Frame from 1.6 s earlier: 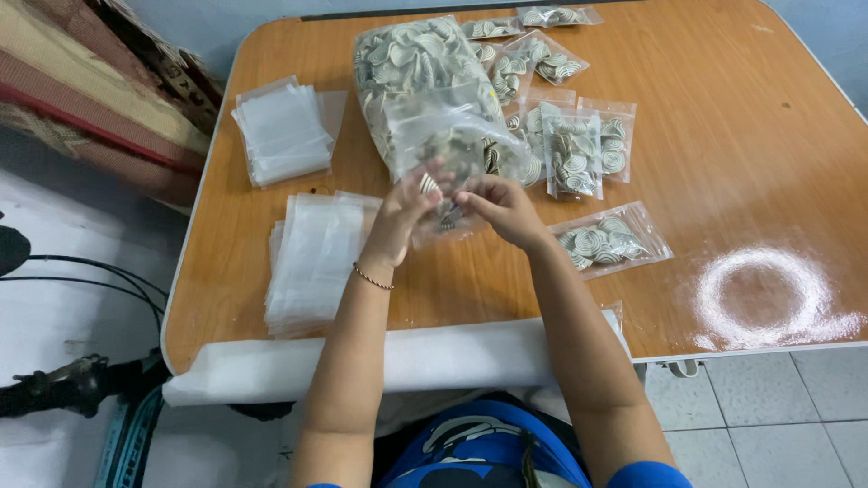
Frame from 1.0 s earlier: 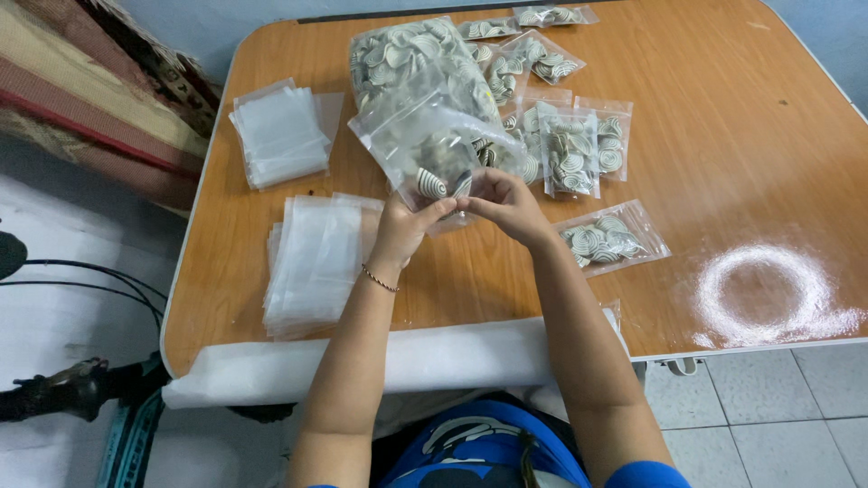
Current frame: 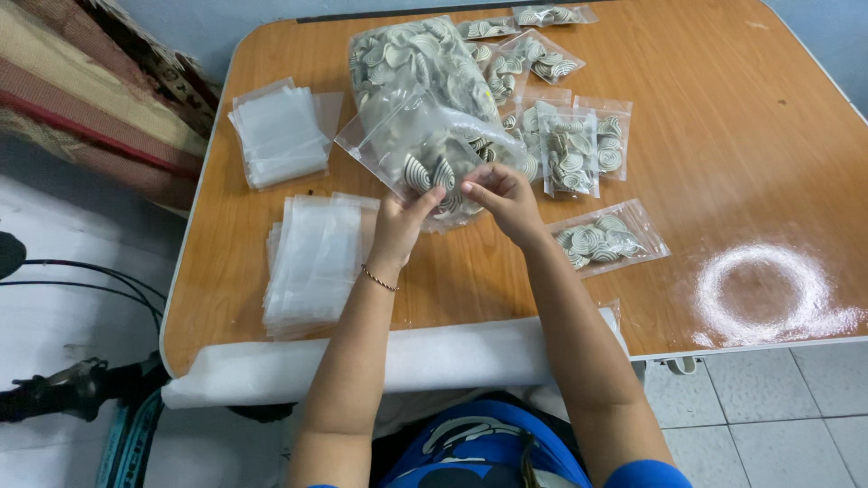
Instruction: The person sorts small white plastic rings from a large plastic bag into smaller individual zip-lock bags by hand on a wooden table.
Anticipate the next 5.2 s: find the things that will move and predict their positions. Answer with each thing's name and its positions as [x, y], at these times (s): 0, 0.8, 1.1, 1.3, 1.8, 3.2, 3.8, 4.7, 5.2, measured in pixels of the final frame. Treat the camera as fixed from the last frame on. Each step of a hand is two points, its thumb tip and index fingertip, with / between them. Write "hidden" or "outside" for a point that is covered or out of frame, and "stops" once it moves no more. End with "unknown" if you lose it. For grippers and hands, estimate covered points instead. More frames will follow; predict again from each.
small clear zip-lock bag: [411, 153] [413, 159] [409, 157] [407, 158] [412, 156] [421, 167] [396, 158] [347, 142] [352, 139]
left hand: [447, 186]/[438, 177] [444, 189]/[430, 181] [431, 174]/[425, 170] [429, 176]/[423, 174] [436, 184]/[418, 167] [424, 178]/[415, 165] [423, 192]/[409, 181] [387, 174]/[368, 161] [388, 173]/[369, 159]
right hand: [458, 187]/[462, 179] [450, 206]/[457, 190] [444, 208]/[450, 193] [451, 195]/[451, 187] [444, 211]/[448, 183] [448, 205]/[447, 191] [491, 160]/[467, 163] [474, 197]/[477, 197] [477, 197]/[475, 176]

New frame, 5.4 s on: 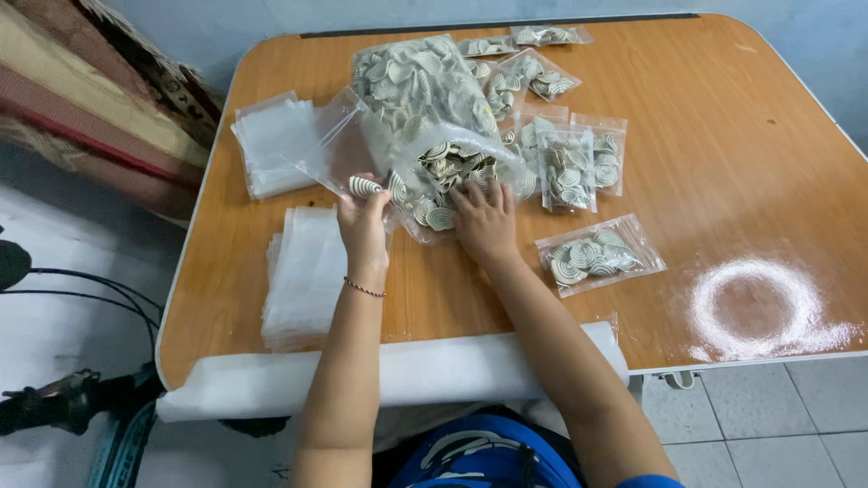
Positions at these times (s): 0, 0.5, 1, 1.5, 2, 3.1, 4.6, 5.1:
small clear zip-lock bag: [355, 155] [356, 155] [358, 156] [359, 155] [358, 155] [444, 190] [459, 206] [458, 206]
left hand: [392, 189]/[374, 174] [392, 190]/[375, 175] [395, 191]/[378, 176] [395, 190]/[378, 176] [396, 189]/[379, 175] [430, 225]/[428, 202] [432, 233]/[431, 204] [434, 233]/[431, 205]
right hand: [458, 214]/[452, 188] [452, 217]/[459, 195] [454, 212]/[467, 187] [454, 209]/[459, 192] [460, 203]/[458, 188] [489, 186]/[495, 176] [513, 172]/[505, 162] [513, 172]/[504, 161]

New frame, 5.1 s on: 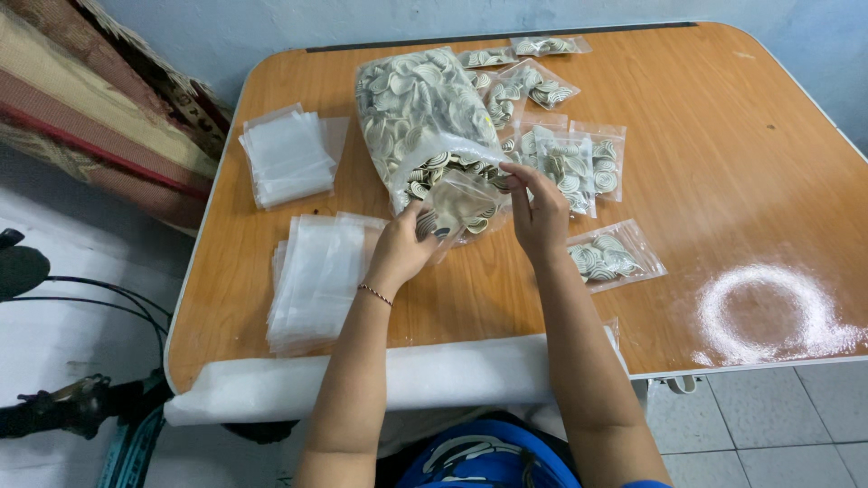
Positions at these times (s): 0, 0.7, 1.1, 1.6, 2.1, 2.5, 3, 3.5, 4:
small clear zip-lock bag: [458, 211] [459, 213] [457, 213] [461, 216] [459, 217] [455, 203] [442, 192] [394, 171] [378, 176]
white spiral-striped disc: [499, 178] [489, 185] [482, 179] [480, 196] [470, 218] [466, 194] [453, 189] [403, 169] [386, 180]
left hand: [435, 239]/[432, 211] [435, 239]/[434, 210] [439, 240]/[437, 211] [447, 244]/[443, 212] [450, 248]/[446, 219] [452, 232]/[450, 210] [446, 224]/[439, 196] [403, 195]/[388, 174] [387, 183]/[383, 181]
right hand: [511, 178]/[502, 167] [493, 183]/[498, 179] [490, 188]/[500, 170] [486, 188]/[493, 190] [490, 186]/[493, 188] [505, 177]/[505, 162] [486, 183]/[485, 172] [503, 180]/[496, 177] [463, 217]/[460, 200]

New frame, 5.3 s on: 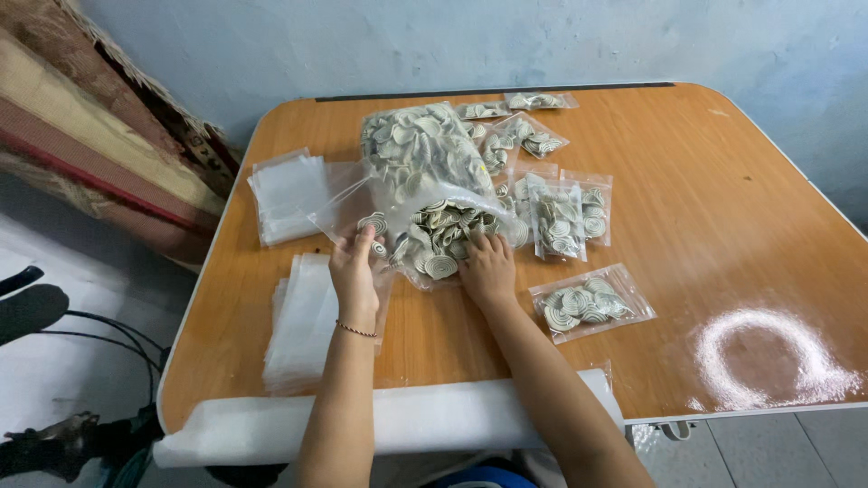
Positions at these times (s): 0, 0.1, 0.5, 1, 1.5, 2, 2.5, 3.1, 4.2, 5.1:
small clear zip-lock bag: [364, 221] [362, 220] [370, 221] [382, 225] [385, 226] [392, 229] [406, 237] [445, 252] [450, 263] [443, 265]
white spiral-striped disc: [372, 224] [371, 223] [377, 225] [390, 228] [394, 229] [400, 232] [411, 239] hidden hidden hidden
white spiral-striped disc: hidden hidden hidden [469, 241] [472, 245] [474, 244] [495, 210] [501, 221] [484, 229] [470, 243]
left hand: [371, 224]/[362, 225] [370, 225]/[361, 227] [377, 226]/[368, 227] [388, 228]/[378, 226] [395, 229]/[384, 227] [398, 231]/[389, 226] [409, 236]/[399, 231] [429, 254]/[430, 241] [432, 254]/[437, 253] [428, 251]/[438, 247]
right hand: [457, 263]/[464, 245] [459, 263]/[463, 246] [466, 248]/[467, 236] [468, 246]/[475, 236] [470, 242]/[478, 230] [463, 242]/[470, 238] [508, 222]/[509, 215] [520, 227]/[519, 224] [486, 238]/[481, 227] [473, 243]/[478, 238]

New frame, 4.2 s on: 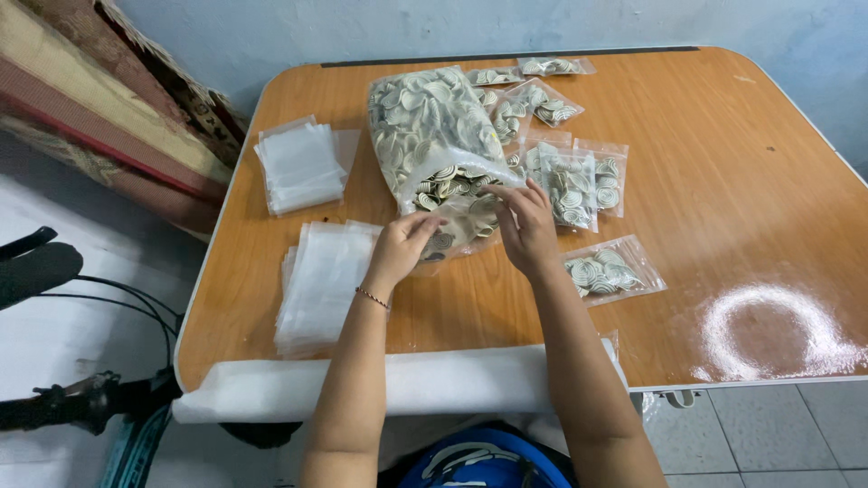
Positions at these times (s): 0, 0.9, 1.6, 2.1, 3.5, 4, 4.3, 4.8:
small clear zip-lock bag: [458, 228] [451, 230] [453, 232] [454, 223] [401, 197] [416, 203] [426, 209] [432, 208]
white spiral-striped disc: [494, 194] [480, 208] [459, 227] [448, 217] [417, 218] [428, 224] [433, 229] [448, 224]
white spiral-striped disc: hidden hidden hidden hidden [480, 212] [481, 211] [499, 204] [509, 192]
left hand: [440, 219]/[446, 218] [436, 215]/[446, 211] [444, 219]/[453, 211] [449, 239]/[438, 205] [391, 196]/[389, 183] [409, 203]/[407, 187] [406, 198]/[419, 190] [434, 221]/[424, 207]
right hand: [496, 203]/[491, 191] [482, 208]/[487, 203] [474, 217]/[483, 219] [487, 203]/[499, 180] [489, 220]/[487, 209] [480, 219]/[481, 209] [486, 207]/[500, 185] [512, 193]/[515, 189]

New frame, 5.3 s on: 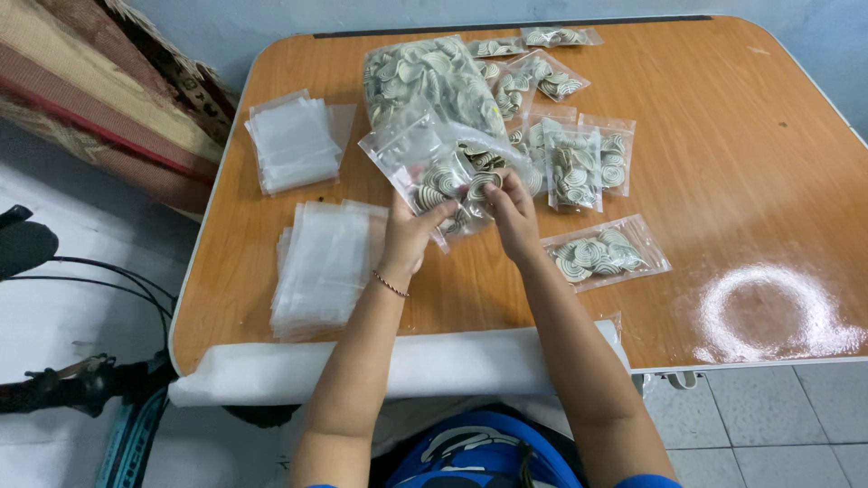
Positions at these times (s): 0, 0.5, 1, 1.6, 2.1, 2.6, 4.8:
small clear zip-lock bag: [423, 176] [421, 171] [434, 180] [470, 197] [468, 194] [474, 200] [437, 230]
white spiral-striped disc: [487, 184] [489, 187] [483, 198] [516, 179] [514, 179] [519, 173] [482, 197]
left hand: [452, 196]/[418, 163] [453, 201]/[441, 183] [450, 200]/[440, 177] [472, 220]/[465, 205] [464, 223]/[453, 201] [462, 225]/[454, 202] unknown
right hand: [490, 188]/[488, 184] [492, 189]/[490, 184] [481, 195]/[485, 191] [518, 176]/[521, 178] [515, 179]/[515, 179] [517, 173]/[511, 172] [488, 194]/[483, 197]

